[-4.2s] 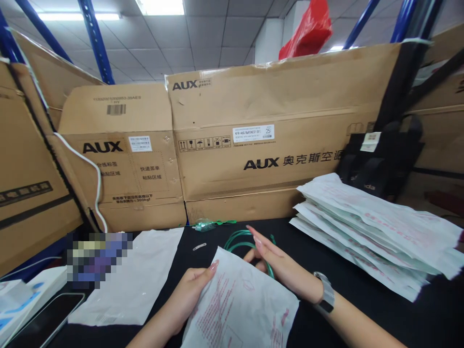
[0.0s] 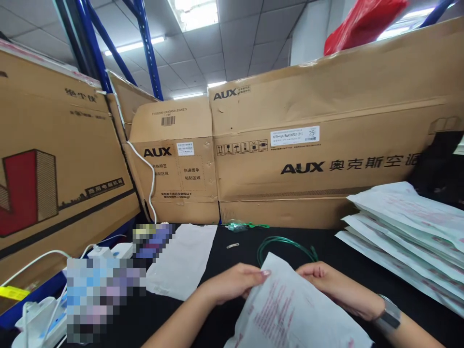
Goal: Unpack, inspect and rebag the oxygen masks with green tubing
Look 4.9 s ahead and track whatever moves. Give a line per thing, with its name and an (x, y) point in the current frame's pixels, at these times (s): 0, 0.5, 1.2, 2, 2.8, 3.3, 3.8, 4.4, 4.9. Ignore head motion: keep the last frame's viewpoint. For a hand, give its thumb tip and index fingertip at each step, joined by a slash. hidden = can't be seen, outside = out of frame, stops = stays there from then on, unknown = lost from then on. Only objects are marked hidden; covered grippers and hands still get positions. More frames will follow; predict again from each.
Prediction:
white pouch with red print: (294, 311) (271, 312) (270, 303) (286, 305) (296, 315) (275, 300) (267, 293) (288, 286) (292, 306)
left hand: (268, 269)/(272, 279) (262, 265)/(263, 290) (247, 249)/(251, 267) (257, 263)/(253, 286) (282, 295)/(273, 317) (249, 253)/(255, 268) (244, 254)/(255, 255) (256, 271)/(260, 257) unknown
right hand: (297, 279)/(292, 286) (285, 305)/(288, 313) (295, 309)/(298, 314) (278, 286)/(270, 275) unknown

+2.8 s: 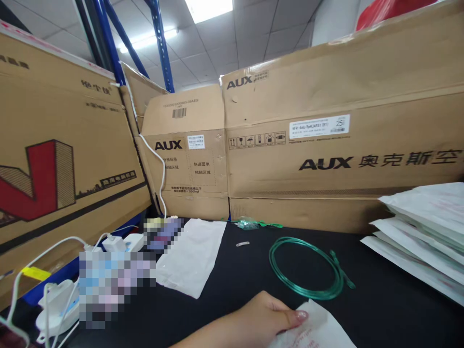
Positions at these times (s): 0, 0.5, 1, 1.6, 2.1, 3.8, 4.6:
white pouch with red print: (315, 331) (290, 310) (280, 301) (306, 297) (312, 322) outside outside
left hand: (299, 306)/(287, 328) (262, 256)/(267, 272) (256, 256)/(267, 258) (270, 277)/(273, 261) unknown

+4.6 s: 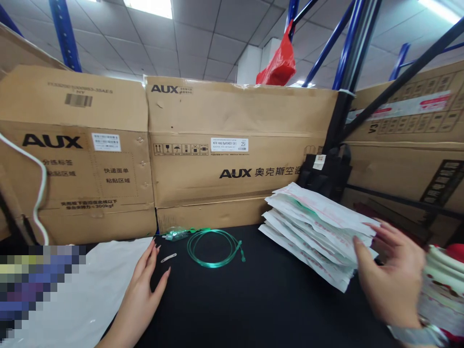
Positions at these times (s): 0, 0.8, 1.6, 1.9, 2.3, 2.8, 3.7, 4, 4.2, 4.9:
clear green oxygen mask: (176, 233) (174, 232) (154, 267) (150, 262) (182, 278) (192, 293) (193, 301) (190, 310) (186, 309) (192, 312)
small metal nose clip: (168, 257) (168, 257) (178, 264) (181, 267) (196, 285) (200, 277) (200, 284) (191, 294) (188, 290) (189, 295)
left hand: (166, 268)/(162, 244) (166, 278)/(162, 255) (156, 255)/(151, 264) (152, 250)/(151, 260) (182, 271)/(181, 282) (189, 284)/(198, 278) (194, 290)/(197, 288) (195, 294)/(185, 295) (188, 291)/(180, 290) (187, 298)/(176, 301)
right hand: (355, 236)/(366, 223) (178, 233)/(181, 227) (168, 262)/(172, 258) (184, 268)/(188, 271) (202, 281)/(203, 282) (208, 274)/(213, 265) (204, 280)/(212, 271) (199, 283)/(201, 277) (200, 282)/(193, 291) (202, 289)/(204, 298)

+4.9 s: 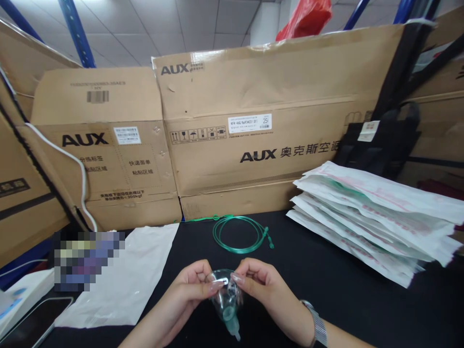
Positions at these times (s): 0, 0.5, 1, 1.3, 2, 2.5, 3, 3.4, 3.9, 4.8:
clear green oxygen mask: (227, 300) (228, 307) (229, 307) (227, 304) (228, 304) (229, 306) (228, 305) (227, 307) (233, 308) (231, 303)
small metal nose clip: (221, 281) (223, 287) (226, 286) (225, 286) (225, 287) (226, 286) (226, 287) (225, 290) (230, 291) (225, 289)
left hand: (219, 284)/(209, 286) (226, 296)/(210, 292) (229, 284)/(214, 290) (228, 288)/(211, 289) (228, 290)/(213, 290) (228, 286)/(216, 290) (226, 288)/(213, 290) (229, 290)/(212, 290) (233, 292)/(223, 299) (222, 272)/(230, 282)
right hand: (235, 277)/(237, 285) (232, 277)/(236, 294) (230, 281)/(236, 291) (231, 276)/(236, 292) (232, 274)/(238, 292) (231, 284)/(237, 291) (231, 274)/(237, 290) (229, 284)/(235, 292) (231, 281)/(237, 291) (231, 270)/(236, 287)

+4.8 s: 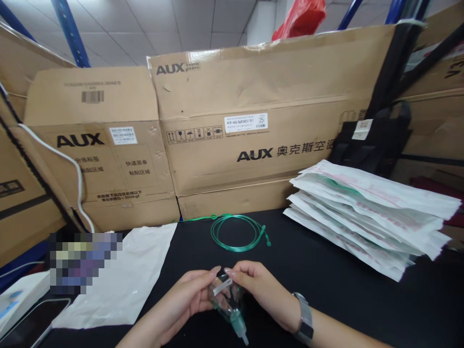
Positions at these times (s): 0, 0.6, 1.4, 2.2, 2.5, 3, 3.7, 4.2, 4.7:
left hand: (219, 270)/(227, 279) (223, 284)/(232, 281) (229, 291)/(221, 296) (229, 287)/(220, 300) (229, 289)/(225, 301) (229, 284)/(228, 300) (229, 285)/(229, 296) (229, 286)/(223, 298) (229, 285)/(227, 298)

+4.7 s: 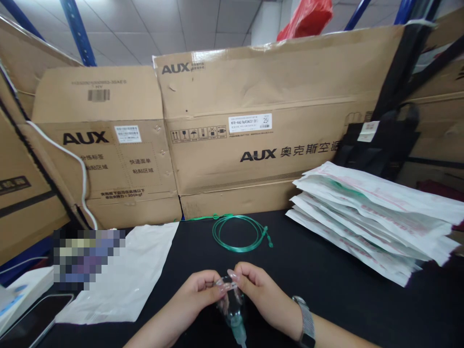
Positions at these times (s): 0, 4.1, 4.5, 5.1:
clear green oxygen mask: (231, 304) (222, 277) (218, 274) (217, 272)
small metal nose clip: (229, 285) (215, 269) (213, 274) (211, 272)
left hand: (232, 285)/(229, 298) (217, 263)/(221, 271) (215, 259)/(218, 269) (213, 253)/(215, 267)

